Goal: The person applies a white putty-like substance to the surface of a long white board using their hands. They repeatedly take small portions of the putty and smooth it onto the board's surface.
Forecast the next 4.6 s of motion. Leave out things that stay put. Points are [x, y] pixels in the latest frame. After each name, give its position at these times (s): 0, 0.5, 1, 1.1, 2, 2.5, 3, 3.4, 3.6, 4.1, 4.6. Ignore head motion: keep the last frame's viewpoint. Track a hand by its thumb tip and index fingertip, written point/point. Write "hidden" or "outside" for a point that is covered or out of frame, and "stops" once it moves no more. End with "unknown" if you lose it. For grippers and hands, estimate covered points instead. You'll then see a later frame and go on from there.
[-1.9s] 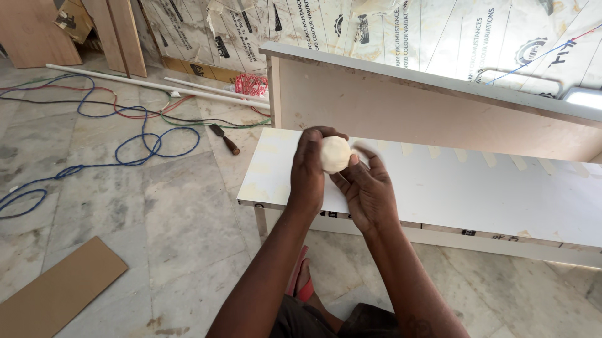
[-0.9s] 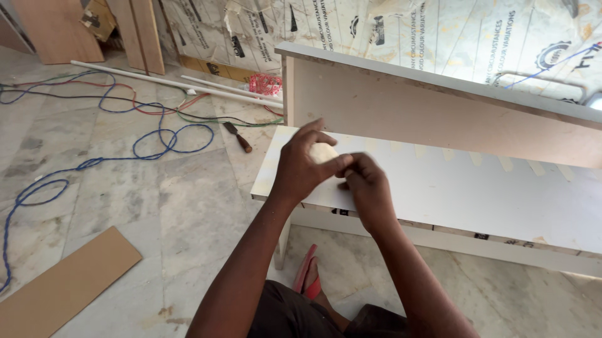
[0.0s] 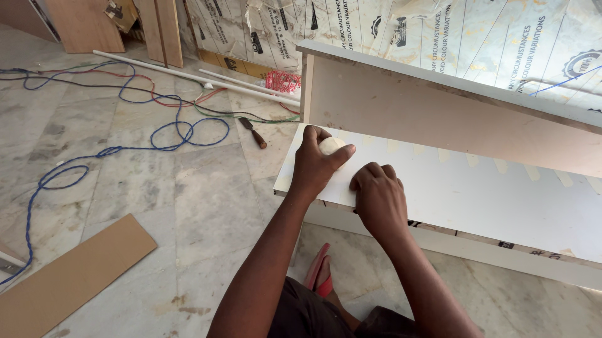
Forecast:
cream ball of masking tape: [332, 147] [329, 146] [329, 146] [328, 146] [329, 142] [333, 151] [338, 143] [350, 143] stops
strip of masking tape: hidden hidden hidden hidden [339, 216] [313, 277] [358, 161] [370, 148] stops
left hand: [353, 148]/[329, 138] [351, 144]/[332, 134] [350, 143]/[331, 134] [350, 144]/[331, 135] [344, 141]/[337, 123] [320, 125]/[345, 131] [335, 149]/[337, 118] [360, 162]/[353, 121] [356, 164]/[354, 121] [340, 136]/[349, 124] [335, 133]/[351, 126]
right hand: [362, 188]/[358, 188] [368, 187]/[355, 182] [357, 187]/[360, 185] [354, 185]/[359, 186] [334, 241]/[336, 225] [319, 285]/[315, 276] [382, 174]/[371, 161] [387, 161]/[381, 148] [385, 160]/[377, 148] [379, 155]/[369, 149] [374, 153]/[368, 153]

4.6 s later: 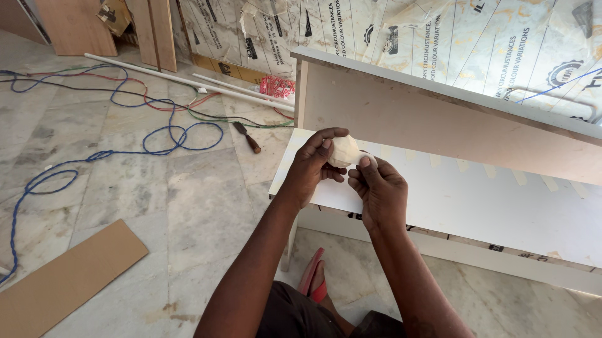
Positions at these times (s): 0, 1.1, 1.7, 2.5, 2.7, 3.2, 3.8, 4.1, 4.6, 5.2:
cream ball of masking tape: [343, 151] [347, 165] [312, 159] [297, 144] [298, 143] [297, 143] [298, 142] stops
left hand: [329, 139]/[345, 132] [346, 143]/[355, 147] [332, 152]/[320, 141] [307, 128]/[296, 132] [307, 129]/[294, 131] [308, 130]/[294, 132] [310, 129]/[294, 131] [310, 129]/[294, 132] [315, 132]/[300, 133] [309, 129]/[306, 129]
right hand: [368, 158]/[362, 159] [342, 176]/[353, 159] [349, 174]/[341, 165] [334, 188]/[329, 184] [331, 189]/[327, 186] [335, 189]/[325, 179] [320, 182]/[326, 181] [322, 178]/[325, 175] [310, 198]/[312, 195] [314, 240]/[305, 214]

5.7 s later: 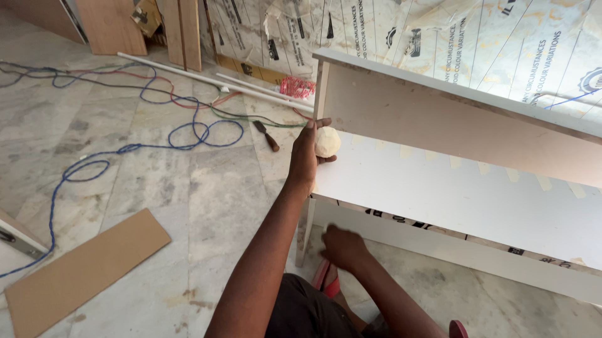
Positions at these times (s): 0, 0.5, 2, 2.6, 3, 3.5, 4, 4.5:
cream ball of masking tape: [326, 142] [336, 142] [353, 146] [361, 151] [359, 150] [338, 161] [366, 161] [356, 164]
strip of masking tape: hidden [367, 169] [378, 147] [382, 144] [381, 141] hidden hidden hidden
left hand: [311, 123]/[329, 123] [327, 127]/[339, 121] [353, 155]/[354, 122] [356, 155]/[360, 130] [332, 130]/[355, 137] [335, 124]/[356, 129] [388, 159]/[372, 138] [363, 143]/[364, 144]
right hand: [322, 255]/[328, 245] [390, 173]/[384, 170] [370, 146]/[378, 147] [384, 140]/[378, 145] [379, 143]/[379, 132] [341, 165]/[350, 152] [389, 138]/[378, 140] [381, 147]/[375, 148]

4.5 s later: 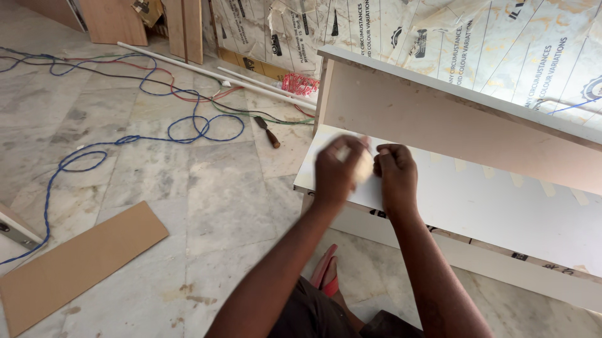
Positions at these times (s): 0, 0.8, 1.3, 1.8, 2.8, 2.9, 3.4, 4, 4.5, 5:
cream ball of masking tape: [357, 164] [313, 141] [328, 154] [340, 153] [332, 159] [329, 162] [329, 159] [330, 161] [331, 160] [335, 157]
strip of masking tape: hidden hidden hidden hidden [279, 162] [275, 165] [302, 218] [293, 137] [306, 135] [313, 131]
left hand: [365, 144]/[366, 145] [313, 127]/[310, 128] [335, 145]/[324, 132] [317, 185]/[309, 184] [286, 162]/[279, 154] [280, 166]/[273, 157] [297, 222]/[295, 217] [298, 141]/[286, 120] [319, 143]/[310, 125] [317, 138]/[310, 137]
right hand: [383, 148]/[377, 149] [335, 187]/[335, 184] [329, 178]/[345, 135] [329, 165]/[352, 141] [324, 173]/[338, 140] [322, 179]/[334, 146] [321, 175]/[337, 142] [321, 181]/[337, 146] [321, 179]/[338, 144] [321, 178]/[344, 141]

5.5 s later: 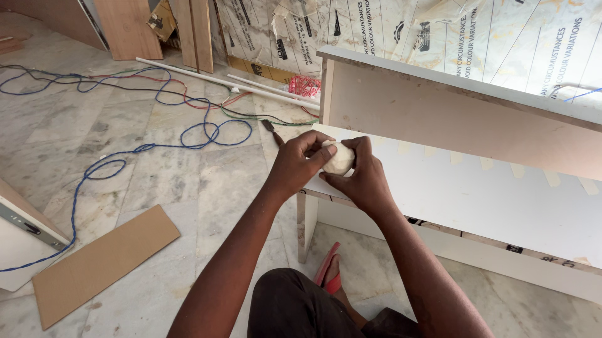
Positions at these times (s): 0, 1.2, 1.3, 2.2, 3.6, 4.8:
cream ball of masking tape: [339, 159] [341, 162] [335, 158] [345, 158] [354, 164] [352, 163]
left hand: [332, 150]/[331, 147] [334, 141]/[343, 143] [324, 135]/[337, 148] [350, 164]/[342, 128] [298, 166]/[302, 169] [291, 171]/[297, 167]
right hand: [323, 175]/[347, 147] [321, 179]/[343, 144] [324, 177]/[335, 141] [335, 174]/[342, 129] [342, 153]/[347, 150] [339, 154]/[345, 150]

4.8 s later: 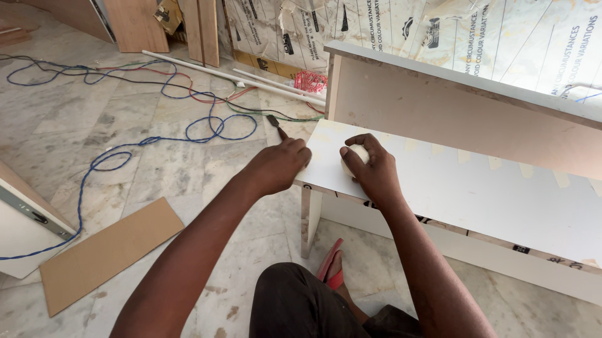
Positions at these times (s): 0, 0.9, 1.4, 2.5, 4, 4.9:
strip of masking tape: hidden [293, 183] hidden [324, 138] hidden hidden
left hand: [294, 166]/[300, 163] [289, 192]/[289, 190] [277, 230]/[282, 224] [333, 144]/[324, 132] [359, 144]/[344, 123] [315, 153]/[316, 150]
right hand: [342, 149]/[349, 146] [331, 160]/[342, 148] [332, 159]/[342, 148] [342, 154]/[342, 134] [369, 135]/[354, 130] [350, 143]/[356, 140]

